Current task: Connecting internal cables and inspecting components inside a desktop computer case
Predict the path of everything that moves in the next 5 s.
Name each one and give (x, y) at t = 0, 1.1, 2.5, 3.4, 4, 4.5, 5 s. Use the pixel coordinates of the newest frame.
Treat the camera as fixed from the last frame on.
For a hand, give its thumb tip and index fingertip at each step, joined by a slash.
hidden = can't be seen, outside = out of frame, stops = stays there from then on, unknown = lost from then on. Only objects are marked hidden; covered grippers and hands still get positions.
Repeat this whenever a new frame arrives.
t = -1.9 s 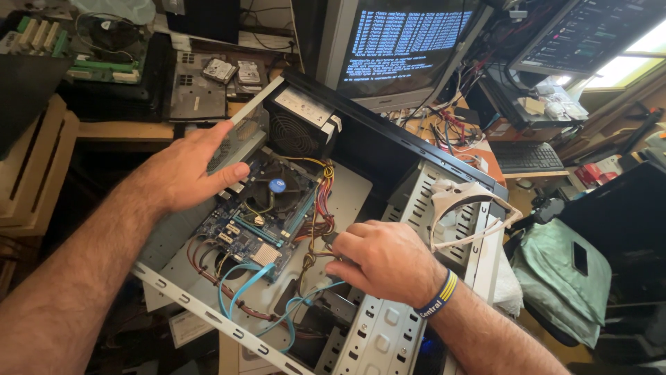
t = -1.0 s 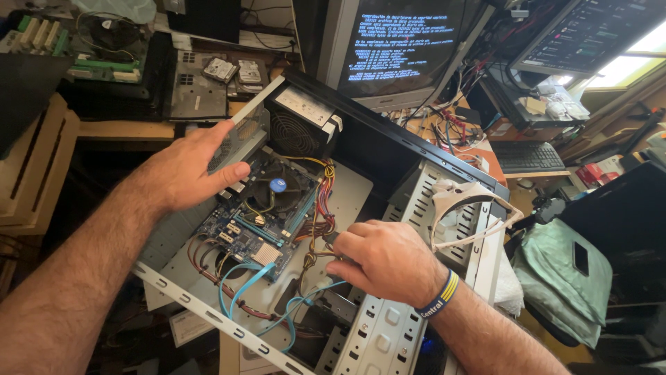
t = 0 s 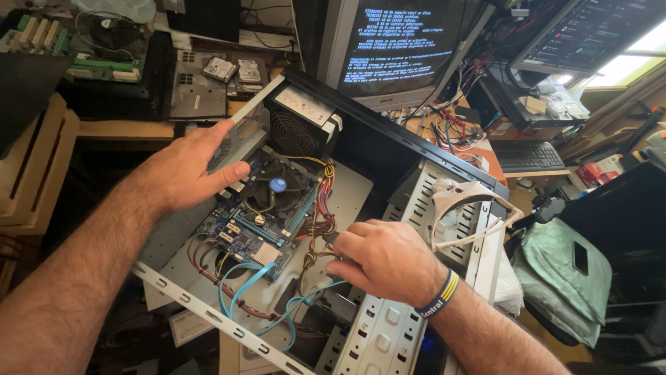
left hand: (248, 163)/(231, 123) (249, 162)/(232, 122) (225, 174)/(207, 116) (258, 161)/(213, 120) (264, 160)/(218, 121) stops
right hand: (330, 268)/(341, 256) (331, 267)/(340, 255) (487, 268)/(486, 268) (511, 38)/outside (509, 7)/outside (506, 13)/outside (497, 4)/outside

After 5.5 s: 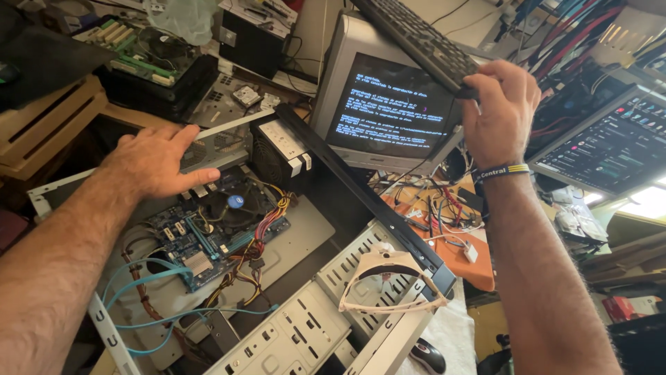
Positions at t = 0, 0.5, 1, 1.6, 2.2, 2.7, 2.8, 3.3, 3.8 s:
right hand: (464, 89)/(469, 80) (468, 94)/(470, 78) (466, 95)/(469, 76) (465, 94)/(471, 73) (470, 102)/(477, 74) (478, 99)/(485, 88) (481, 100)/(490, 88) (470, 105)/(490, 81) (495, 170)/(536, 152)

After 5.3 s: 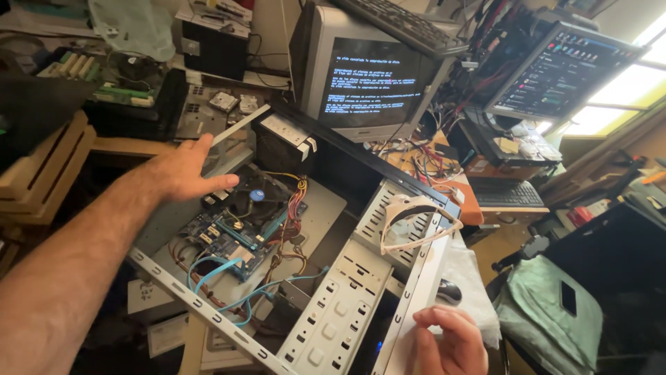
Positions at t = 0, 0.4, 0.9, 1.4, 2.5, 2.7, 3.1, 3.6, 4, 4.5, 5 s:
right hand: (422, 323)/(436, 312) (407, 325)/(418, 311) (410, 326)/(420, 312) (413, 325)/(425, 312) (413, 325)/(424, 313) (416, 330)/(424, 315) (415, 333)/(423, 317) (411, 327)/(421, 314) stops

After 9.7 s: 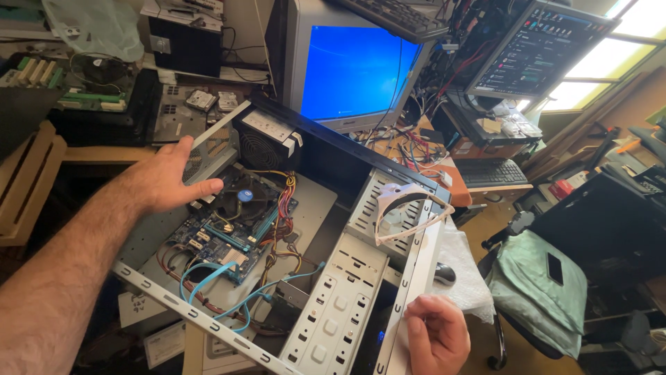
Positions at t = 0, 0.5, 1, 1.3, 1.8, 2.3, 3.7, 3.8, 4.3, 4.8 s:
white-framed glasses: (409, 211) (409, 211) (409, 211) (409, 211) (409, 211) (404, 211) (381, 206) (388, 201) stops
left hand: (220, 184)/(189, 143) (220, 184)/(189, 139) (221, 184)/(189, 139) (221, 184)/(189, 140) (221, 184)/(191, 143) (225, 181)/(192, 144) (224, 181)/(191, 142) (224, 180)/(190, 142) (224, 176)/(191, 141) (234, 154)/(201, 146)
right hand: (413, 315)/(422, 301) (413, 314)/(423, 300) (412, 315)/(423, 300) (413, 313)/(424, 300) (422, 294)/(429, 282) (412, 201)/(404, 172) (408, 209)/(420, 190) (411, 207)/(426, 187) (321, 248)/(319, 206) (265, 251)/(262, 222)

